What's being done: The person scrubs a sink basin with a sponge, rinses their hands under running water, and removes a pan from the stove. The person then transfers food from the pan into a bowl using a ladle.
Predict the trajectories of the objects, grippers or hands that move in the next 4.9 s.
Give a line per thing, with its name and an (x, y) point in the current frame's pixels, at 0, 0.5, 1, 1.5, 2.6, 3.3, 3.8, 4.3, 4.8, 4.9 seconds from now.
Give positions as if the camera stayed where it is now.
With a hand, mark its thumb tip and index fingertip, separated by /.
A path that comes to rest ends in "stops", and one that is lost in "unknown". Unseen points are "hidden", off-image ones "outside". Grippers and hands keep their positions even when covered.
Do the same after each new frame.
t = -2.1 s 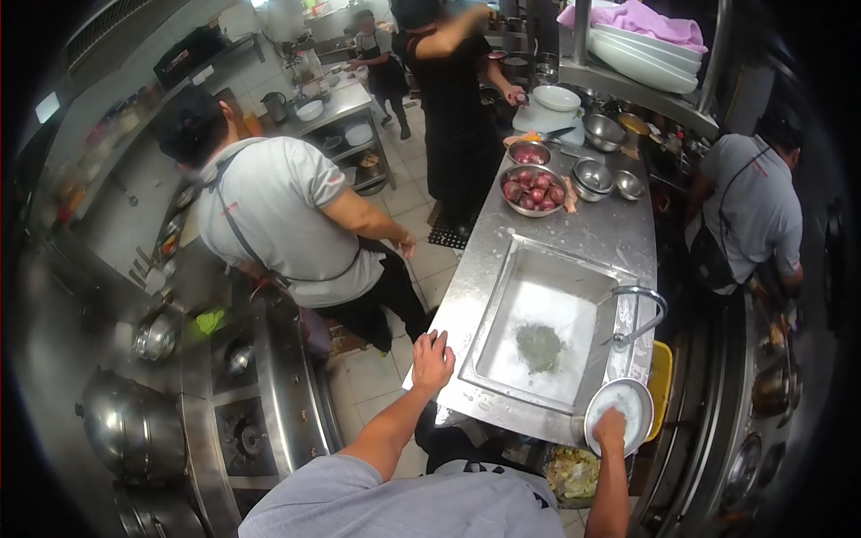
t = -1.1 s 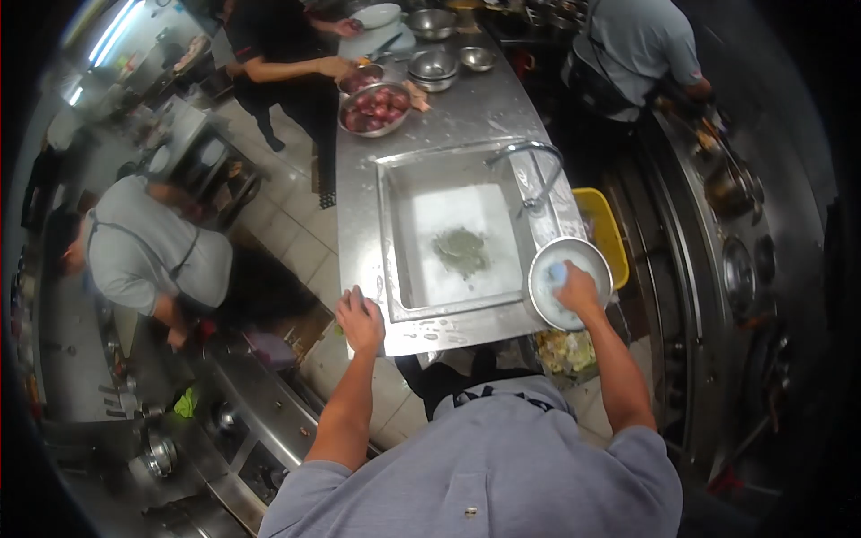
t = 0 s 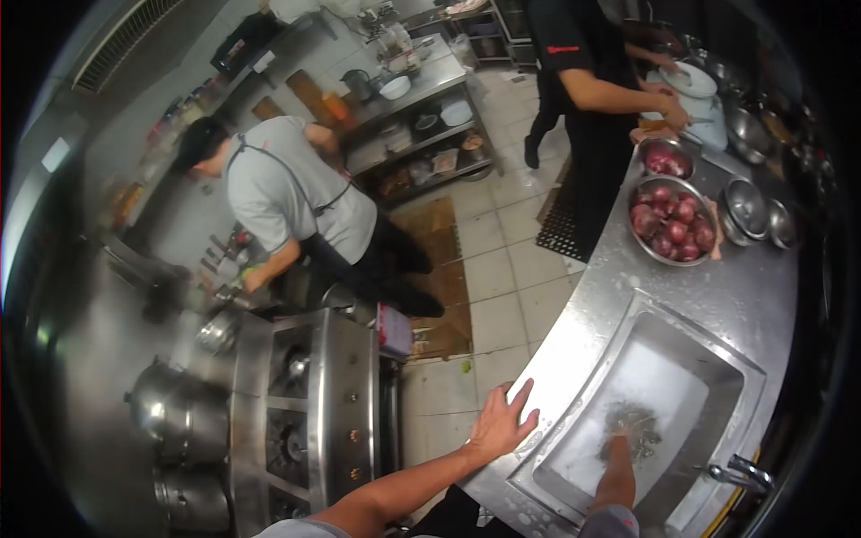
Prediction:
right hand: (602, 429)/(610, 422) (617, 431)/(628, 420) (609, 428)/(617, 418) (616, 442)/(624, 435) (602, 451)/(604, 448) (598, 414)/(609, 404) (631, 458)/(640, 448) (613, 385)/(622, 370) (571, 475)/(572, 474) (584, 485)/(589, 482)

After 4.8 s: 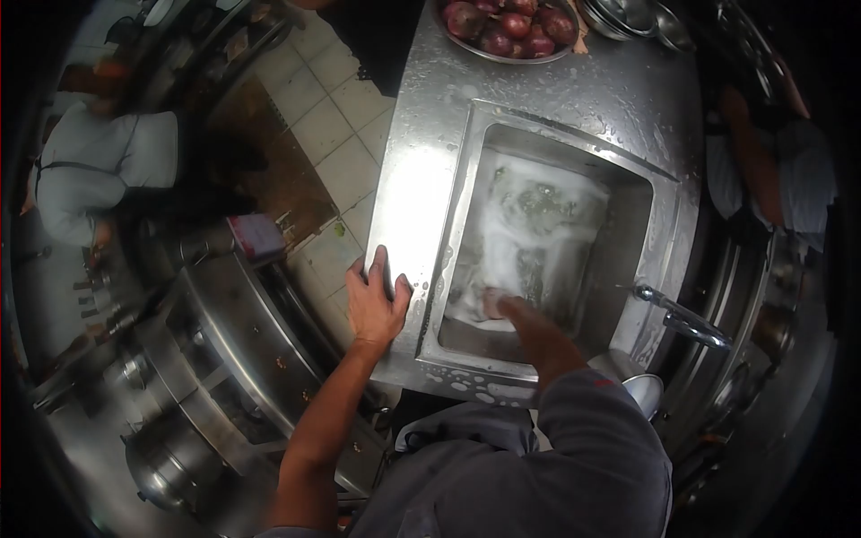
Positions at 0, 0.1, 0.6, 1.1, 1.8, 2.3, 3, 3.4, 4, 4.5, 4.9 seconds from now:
right hand: (487, 308)/(488, 305) (506, 313)/(510, 307) (520, 209)/(530, 206) (464, 233)/(460, 224) (517, 292)/(518, 285) (512, 210)/(516, 208) (463, 305)/(466, 302) (545, 265)/(548, 258) (455, 259)/(460, 247) (528, 232)/(531, 226) (509, 195)/(515, 181)

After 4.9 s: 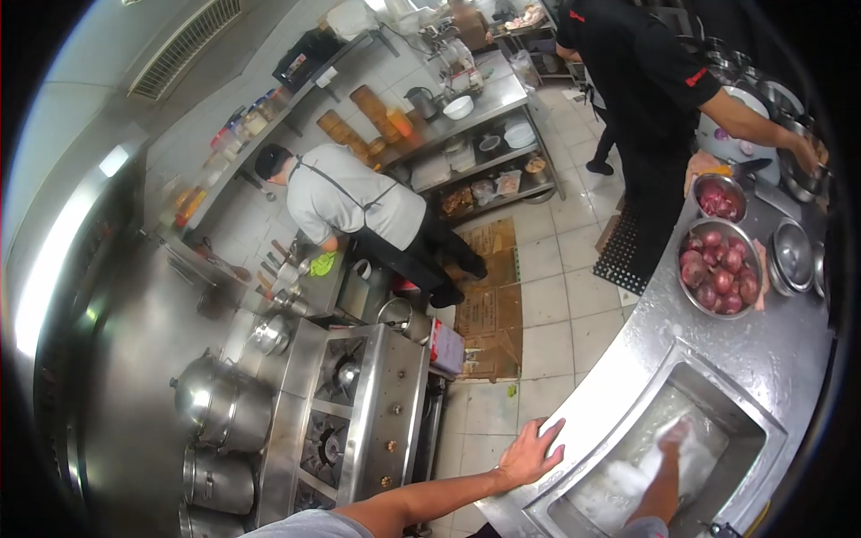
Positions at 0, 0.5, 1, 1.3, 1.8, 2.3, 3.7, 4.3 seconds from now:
right hand: (662, 427)/(671, 416) (619, 490)/(625, 480) (626, 492)/(629, 487) (627, 488)/(630, 486) (619, 492)/(621, 493) (623, 483)/(625, 484) (617, 489)/(617, 490) (620, 487)/(620, 490)

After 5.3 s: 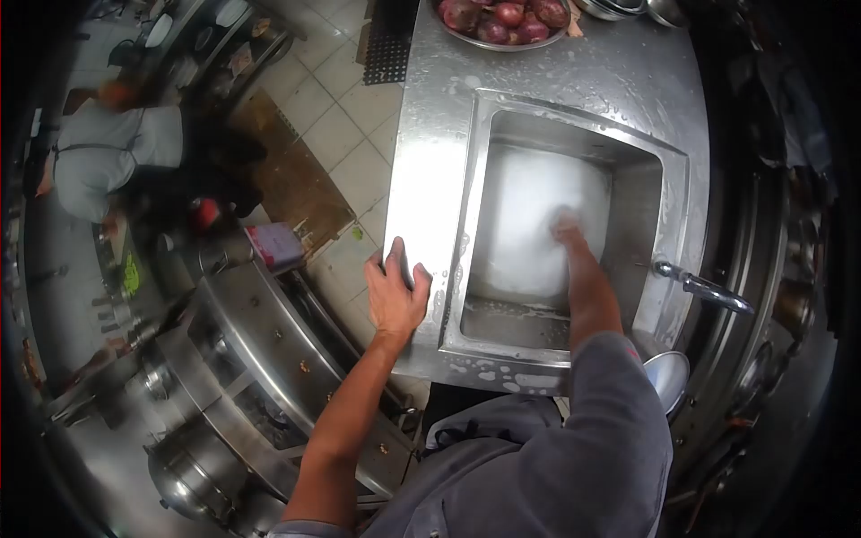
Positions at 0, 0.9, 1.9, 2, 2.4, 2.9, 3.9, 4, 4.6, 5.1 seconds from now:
blue sponge with green scouring pad: hidden (650, 383) (645, 387) (638, 374) (665, 380) (529, 317) (495, 171) (477, 264) (483, 203) (597, 163)
right hand: (545, 219)/(550, 215) (544, 211)/(553, 210) (642, 391)/(658, 377) (633, 384)/(653, 375) (652, 391)/(666, 369) (518, 349)/(537, 312) (487, 172)/(494, 169) (482, 229)/(481, 233) (484, 188)/(474, 187) (607, 152)/(597, 141)

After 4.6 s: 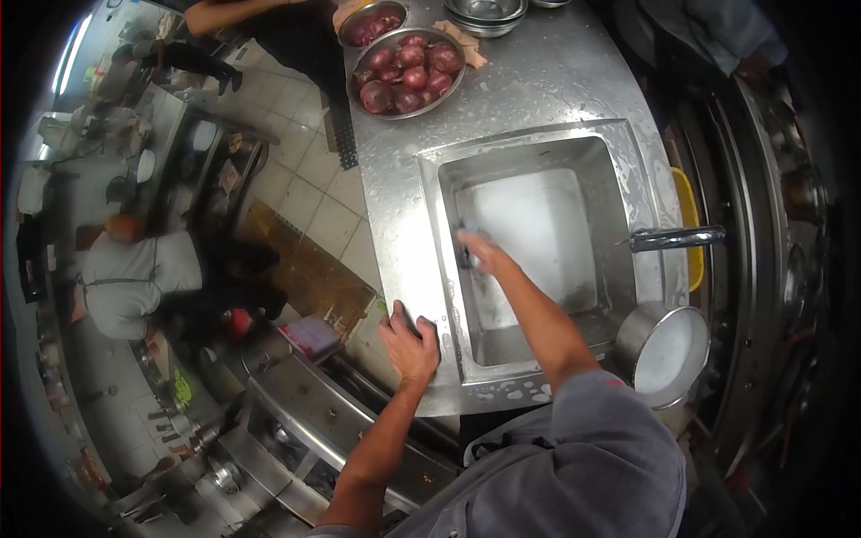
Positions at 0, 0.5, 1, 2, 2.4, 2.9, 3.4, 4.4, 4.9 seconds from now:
blue sponge with green scouring pad: (464, 246) (554, 167) (524, 177) (603, 248) (608, 273) (602, 268) (600, 276) (600, 303) (541, 315)
right hand: (459, 233)/(453, 235) (558, 153)/(546, 147) (537, 165)/(528, 164) (589, 242)/(591, 226) (597, 263)/(601, 256) (590, 259)/(597, 246) (593, 281)/(596, 274) (600, 316)/(603, 312) (535, 320)/(537, 318)

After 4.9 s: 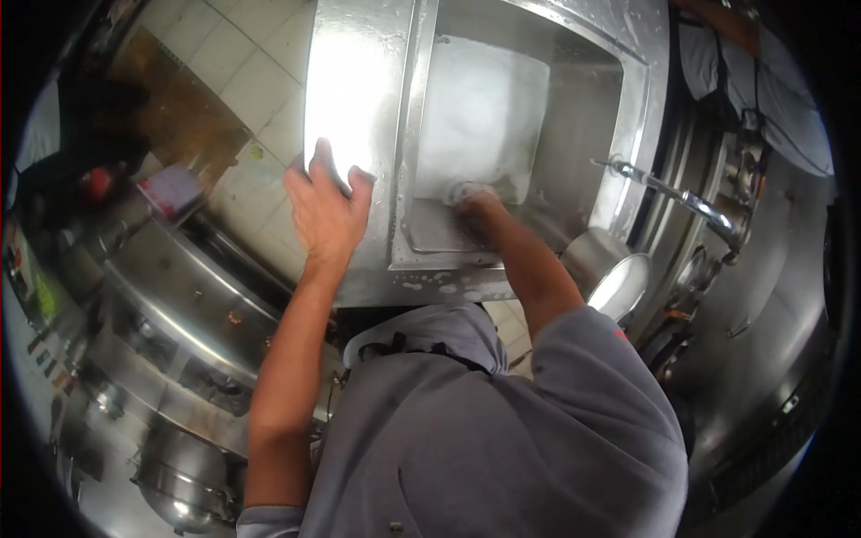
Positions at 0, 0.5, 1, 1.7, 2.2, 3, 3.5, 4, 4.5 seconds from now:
blue sponge with green scouring pad: (467, 196) (417, 185) (411, 171) (430, 38) (495, 53) (435, 41) (404, 110) (419, 192) (529, 154)
right hand: (461, 201)/(461, 199) (407, 194)/(403, 197) (403, 144)/(398, 152) (420, 16)/(426, 20) (506, 44)/(497, 40) (449, 35)/(453, 56) (403, 113)/(412, 101) (423, 200)/(421, 191) (521, 166)/(521, 157)

